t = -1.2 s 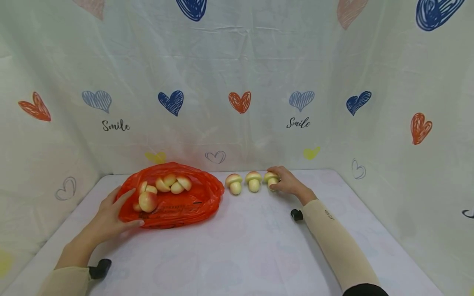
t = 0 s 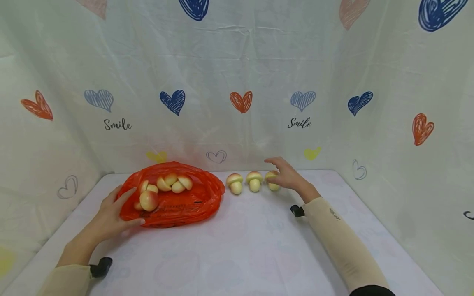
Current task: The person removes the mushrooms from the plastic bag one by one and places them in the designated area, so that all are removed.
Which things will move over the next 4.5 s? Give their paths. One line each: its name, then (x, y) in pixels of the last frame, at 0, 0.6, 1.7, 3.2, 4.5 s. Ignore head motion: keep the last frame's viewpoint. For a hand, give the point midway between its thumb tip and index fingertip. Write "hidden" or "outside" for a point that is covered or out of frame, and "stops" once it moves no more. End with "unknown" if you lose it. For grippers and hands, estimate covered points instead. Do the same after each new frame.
right hand: (263, 171) (245, 174) (201, 181) (174, 190) (173, 193)

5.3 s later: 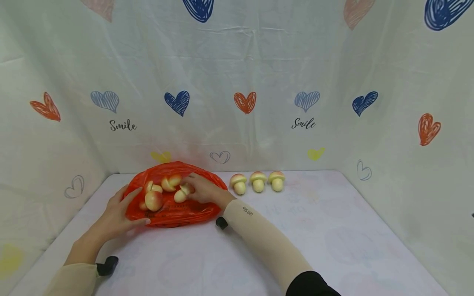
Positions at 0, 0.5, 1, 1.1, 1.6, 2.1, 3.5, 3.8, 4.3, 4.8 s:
cream mushroom with pinkish cap: (184, 193) (184, 194) (186, 195) (186, 195) (184, 196) (186, 196) (205, 188) (220, 183) (253, 176) (278, 173)
right hand: (178, 192) (179, 192) (181, 192) (179, 194) (176, 197) (177, 199) (198, 191) (215, 186) (248, 179) (273, 176)

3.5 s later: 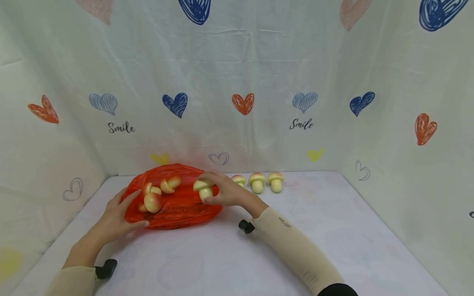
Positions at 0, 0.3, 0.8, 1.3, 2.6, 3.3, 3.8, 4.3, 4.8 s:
cream mushroom with pinkish cap: (204, 189) (218, 184) (252, 177) (276, 174) (295, 178) stops
right hand: (196, 192) (213, 187) (246, 180) (272, 177) (292, 179) (291, 181) (291, 182) (289, 180) (284, 177)

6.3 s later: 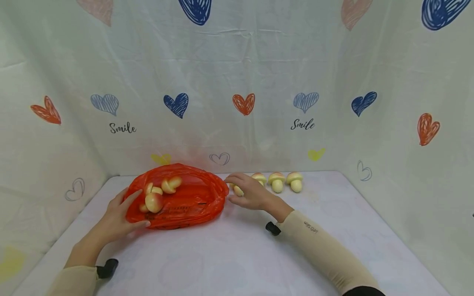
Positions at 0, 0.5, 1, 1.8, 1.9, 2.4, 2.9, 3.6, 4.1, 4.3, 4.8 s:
cream mushroom with pinkish cap: (153, 203) (153, 203) (153, 203) (153, 203) (153, 203) (153, 203) (153, 203) (152, 201) (158, 201) (165, 200) (178, 198)
right hand: (223, 191) (199, 195) (183, 198) (159, 202) (158, 202) (152, 202) (147, 203) (144, 202) (152, 203) (159, 201) (175, 198)

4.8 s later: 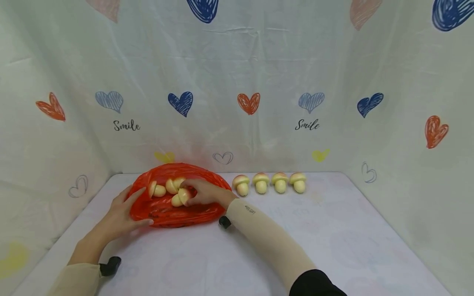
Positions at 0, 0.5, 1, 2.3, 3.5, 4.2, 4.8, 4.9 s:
cream mushroom with pinkish cap: (181, 197) (181, 198) (185, 197) (186, 198) (184, 199) (192, 193) (214, 191) (219, 190)
right hand: (178, 197) (174, 198) (179, 195) (178, 199) (177, 201) (184, 194) (208, 193) (213, 192)

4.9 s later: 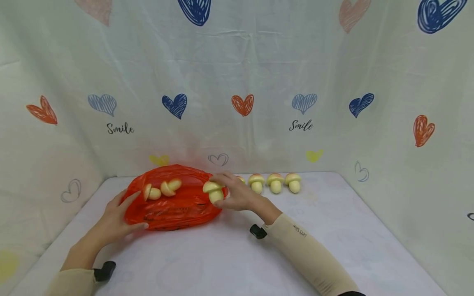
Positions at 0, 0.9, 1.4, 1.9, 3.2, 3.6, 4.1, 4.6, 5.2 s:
cream mushroom with pinkish cap: (214, 192) (244, 192) (248, 195) (249, 198) (249, 199) (250, 200) (252, 199) stops
right hand: (208, 193) (240, 194) (243, 197) (245, 200) (244, 201) (244, 201) (244, 199) (237, 198) (218, 208)

